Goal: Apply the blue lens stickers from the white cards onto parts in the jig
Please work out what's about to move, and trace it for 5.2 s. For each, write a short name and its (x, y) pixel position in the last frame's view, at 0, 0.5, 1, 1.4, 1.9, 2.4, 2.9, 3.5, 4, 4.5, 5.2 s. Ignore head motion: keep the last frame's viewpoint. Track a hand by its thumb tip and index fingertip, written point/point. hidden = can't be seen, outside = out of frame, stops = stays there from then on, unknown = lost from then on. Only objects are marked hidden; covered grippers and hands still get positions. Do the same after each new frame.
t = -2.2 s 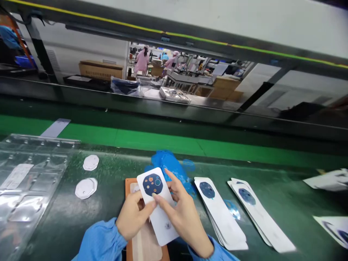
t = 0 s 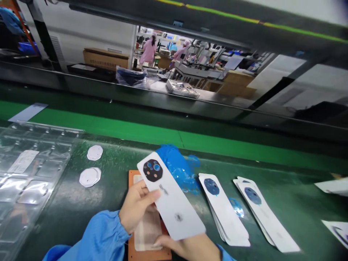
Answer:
white phone back panel: (170, 196) (158, 217) (153, 211) (152, 211) (145, 223) (139, 124) stops
white phone back panel: (223, 207) (223, 207) (223, 207) (223, 207) (223, 207) (223, 207) (223, 207) (223, 207) (223, 207) (220, 199) (219, 199)
white octagonal camera piece: (95, 153) (95, 153) (95, 153) (95, 153) (95, 153) (96, 152) (114, 165) (145, 186) (145, 186) (145, 182) (146, 182)
left hand: (165, 192)/(163, 190) (131, 165)/(132, 168) (141, 181)/(143, 176) (143, 197)/(145, 178) (113, 163)/(110, 154) (99, 156)/(94, 148) (139, 175)/(144, 160) (144, 191)/(145, 173) (144, 190)/(146, 174) (147, 189)/(146, 171) (149, 190)/(156, 180)
right hand: (161, 222)/(170, 188) (169, 219)/(153, 202) (160, 215)/(147, 203) (157, 222)/(145, 205) (170, 247)/(150, 224) (150, 157)/(146, 147) (156, 186)/(145, 174) (157, 189)/(147, 184) (186, 190)/(175, 178) (213, 203)/(226, 192) (210, 196)/(224, 188)

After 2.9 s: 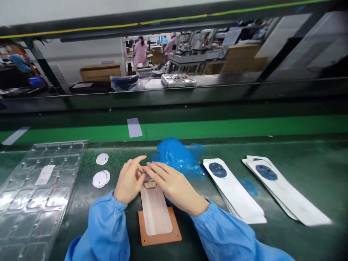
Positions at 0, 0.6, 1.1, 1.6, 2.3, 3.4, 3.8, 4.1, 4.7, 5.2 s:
white phone back panel: (232, 188) (232, 188) (232, 188) (230, 184) (228, 183) (178, 185) (166, 190) (166, 192) (162, 195) (160, 198)
white octagonal camera piece: (121, 167) (149, 181) (151, 182) (150, 178) (150, 177) (147, 180) stops
round blue lens film: (217, 170) (217, 170) (217, 170) (220, 168) (221, 166) (168, 174) (160, 177) stops
left hand: (142, 172)/(144, 158) (150, 185)/(149, 169) (151, 185)/(150, 170) (152, 183)/(150, 168) (154, 184)/(158, 173) (166, 194)/(170, 191) (161, 190)/(164, 197) (162, 190)/(165, 192) (159, 187)/(163, 194) (158, 188)/(161, 194)
right hand: (157, 178)/(146, 169) (160, 181)/(151, 179) (186, 178)/(175, 169) (223, 189)/(236, 176) (219, 182)/(233, 172) (182, 195)/(187, 177) (164, 184)/(168, 166) (168, 180)/(164, 173) (169, 186)/(162, 181) (168, 187)/(161, 182)

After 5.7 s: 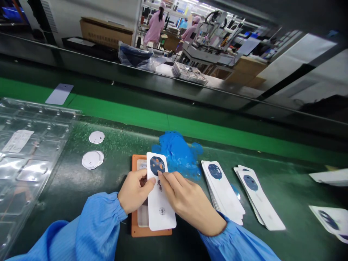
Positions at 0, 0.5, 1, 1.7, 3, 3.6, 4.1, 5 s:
white phone back panel: (160, 191) (162, 189) (172, 180) (160, 195) (155, 192) (158, 188) (153, 102) (153, 102)
white octagonal camera piece: (97, 137) (97, 137) (97, 137) (97, 137) (97, 137) (97, 137) (95, 138) (151, 164)
round blue lens film: (158, 166) (185, 151) hidden hidden hidden hidden hidden hidden
left hand: (158, 179)/(158, 182) (162, 180)/(158, 183) (165, 177)/(161, 174) (135, 155)/(138, 155) (142, 181)/(146, 159) (128, 153)/(128, 143) (96, 141)/(91, 140) (151, 167)/(152, 174)
right hand: (167, 183)/(160, 173) (193, 152)/(190, 148) (163, 212)/(167, 173) (166, 199)/(152, 185) (157, 208)/(149, 186) (192, 203)/(168, 183) (159, 144)/(157, 136) (166, 178)/(154, 169)

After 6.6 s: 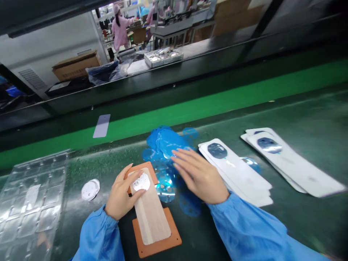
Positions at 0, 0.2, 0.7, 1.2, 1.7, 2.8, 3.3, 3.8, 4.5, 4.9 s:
white phone back panel: (235, 167) (235, 167) (221, 165) (227, 159) (139, 189) (140, 199) (141, 206) stops
round blue lens film: (217, 151) (217, 151) (211, 150) (216, 144) (129, 175) (137, 176) (140, 179) (139, 178) (141, 177) (176, 154)
left hand: (141, 187)/(142, 172) (141, 186)/(141, 171) (141, 184)/(140, 170) (141, 186)/(141, 171) (140, 191)/(149, 188) (141, 192)/(146, 200) (142, 194)/(146, 201) (142, 192)/(146, 196) (142, 191)/(145, 200) (141, 192)/(144, 200)
right hand: (179, 165)/(170, 159) (219, 155)/(223, 143) (214, 170)/(225, 158) (220, 168)/(230, 154) (141, 201)/(135, 179) (147, 183)/(138, 178) (144, 190)/(140, 184) (146, 190)/(140, 185) (146, 183)/(142, 178) (184, 148)/(183, 146)

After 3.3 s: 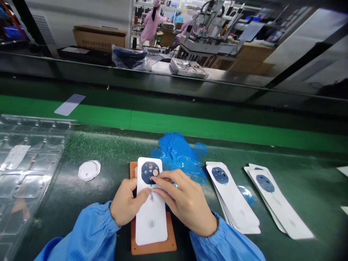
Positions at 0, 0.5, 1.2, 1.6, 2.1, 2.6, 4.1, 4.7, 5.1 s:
white phone back panel: (151, 201) (152, 201) (154, 200) (154, 203) (163, 203) (196, 193) (160, 198) (162, 191) (159, 200)
round blue lens film: (150, 173) (149, 172) (151, 172) (193, 162) hidden hidden hidden hidden hidden
left hand: (153, 188)/(151, 196) (150, 186)/(150, 191) (150, 186)/(147, 195) (151, 186)/(147, 194) (155, 188)/(157, 187) (146, 174)/(141, 186) (135, 169)/(139, 164) (140, 176)/(152, 166) (145, 188)/(148, 175)
right hand: (157, 185)/(153, 178) (158, 186)/(150, 179) (158, 179)/(153, 173) (206, 157)/(203, 154) (172, 205)/(176, 177) (183, 194)/(177, 175) (170, 215)/(149, 201) (166, 207)/(150, 200) (160, 209)/(148, 199)

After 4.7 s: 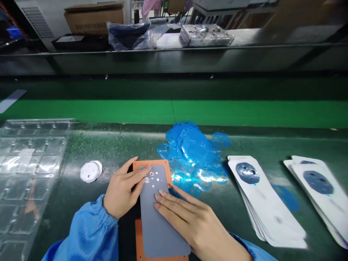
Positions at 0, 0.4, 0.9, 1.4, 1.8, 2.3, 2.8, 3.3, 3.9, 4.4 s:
white phone back panel: (162, 210) (161, 217) (150, 254) (157, 106) stops
white phone back panel: (265, 199) (265, 199) (265, 199) (265, 199) (265, 199) (265, 199) (265, 199) (265, 199) (253, 185) (219, 194)
white octagonal camera piece: (90, 172) (90, 172) (90, 172) (90, 172) (89, 173) (102, 173) (158, 179) (154, 180) (150, 174) (150, 185)
left hand: (143, 179)/(155, 168) (150, 189)/(154, 175) (138, 175)/(136, 157) (83, 154)/(82, 155) (95, 177)/(85, 166) (100, 166)/(101, 163) (142, 181)/(150, 185) (153, 185)/(155, 167) (150, 178)/(147, 161) (160, 205)/(169, 195)
right hand: (173, 218)/(155, 206) (167, 217)/(152, 204) (175, 243)/(151, 219) (170, 124)/(157, 105) (193, 171)/(192, 150) (193, 178)/(188, 160) (202, 176)/(196, 160) (264, 188)/(265, 167) (248, 191)/(265, 178) (220, 216)/(238, 191)

